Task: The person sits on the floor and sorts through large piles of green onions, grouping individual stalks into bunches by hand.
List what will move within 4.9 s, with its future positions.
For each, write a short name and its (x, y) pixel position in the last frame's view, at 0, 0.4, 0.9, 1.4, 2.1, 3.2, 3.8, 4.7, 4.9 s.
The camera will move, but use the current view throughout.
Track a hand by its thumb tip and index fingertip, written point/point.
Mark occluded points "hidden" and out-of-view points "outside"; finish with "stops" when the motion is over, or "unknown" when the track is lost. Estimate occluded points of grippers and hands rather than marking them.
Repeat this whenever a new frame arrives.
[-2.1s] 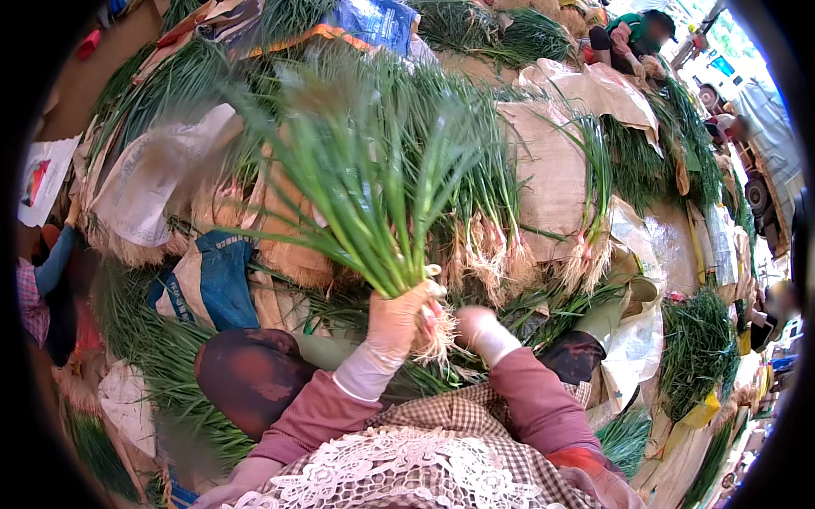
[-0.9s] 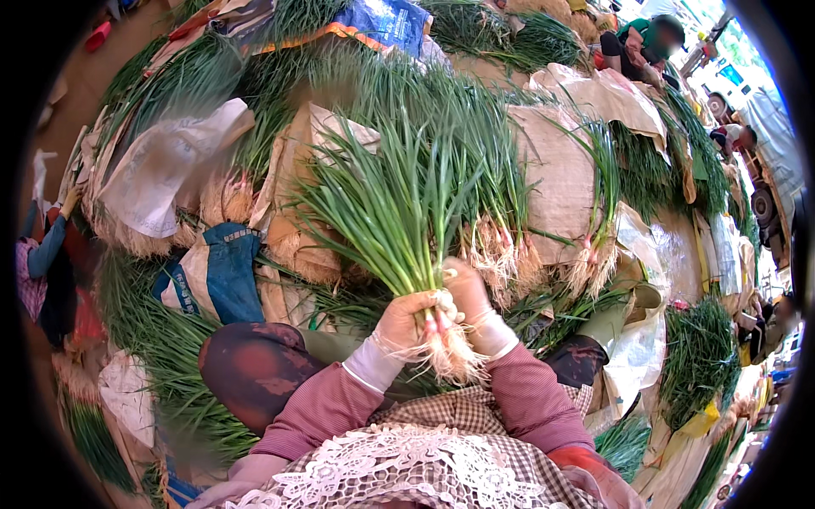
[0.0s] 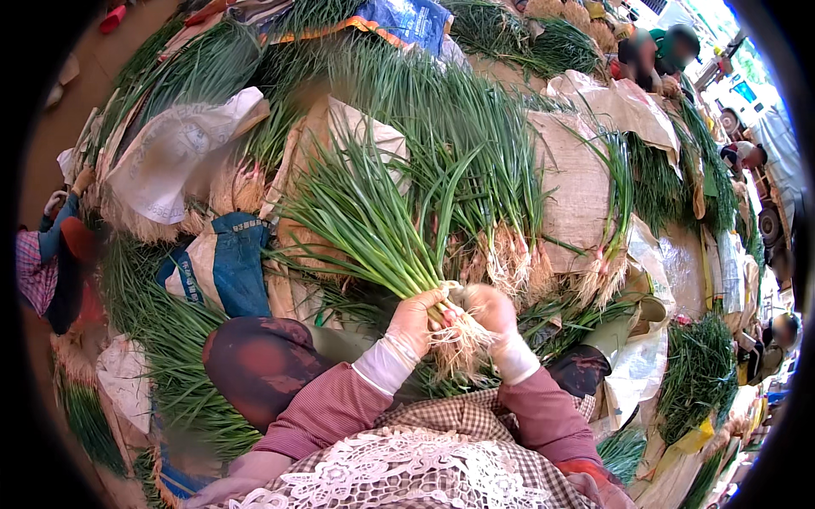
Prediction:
bunch of green onions: (392, 252) (395, 242) (397, 236) (394, 245) (419, 247) (403, 243) (382, 234) (392, 233) (385, 240)
single green onion stalk: (443, 227) (463, 210) (515, 172) (473, 223) (465, 238) hidden hidden hidden hidden
single green onion stalk: hidden hidden hidden hidden hidden hidden hidden (496, 191) (529, 162)
left hand: (442, 291)/(456, 288) (443, 287)/(452, 281) (436, 280)/(457, 271) (441, 286)/(459, 282) (460, 306)/(464, 301) (428, 292)/(447, 286) (427, 279)/(439, 274) (433, 286)/(445, 282) (428, 283)/(442, 281)
right hand: (465, 291)/(463, 301) (476, 278)/(477, 266) (529, 221)/(524, 223) (483, 294)/(494, 291) (465, 276)/(460, 287) (475, 257)/(477, 254) (487, 244)/(493, 242) (495, 229)/(502, 232) (531, 205)/(527, 203)

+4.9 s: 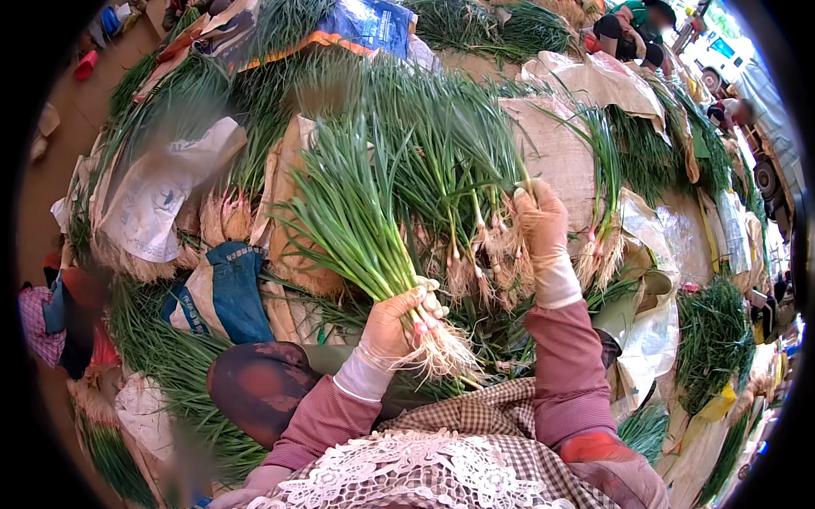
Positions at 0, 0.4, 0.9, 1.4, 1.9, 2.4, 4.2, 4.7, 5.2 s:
bunch of green onions: (369, 252) (362, 246) (368, 248) (397, 259) (379, 254) (362, 248) (398, 255) (402, 253) (359, 245)
single green onion stalk: (508, 153) (476, 204) (504, 168) (444, 231) (417, 226) (408, 215) hidden hidden hidden
left hand: (416, 290)/(432, 286) (419, 290)/(430, 284) (413, 284)/(430, 276) (437, 302)/(450, 297) (416, 296)/(437, 293) (416, 300)/(436, 277) (442, 301)/(457, 294) (440, 311)/(455, 303) (353, 333)/(371, 330)
right hand: (516, 196)/(511, 195) (513, 208)/(511, 212) (515, 223)/(530, 229) (455, 260)/(447, 273) (465, 261)/(450, 273) (451, 283)/(455, 276) (468, 301)/(468, 301) (469, 250)/(440, 269) (435, 317)/(445, 311)

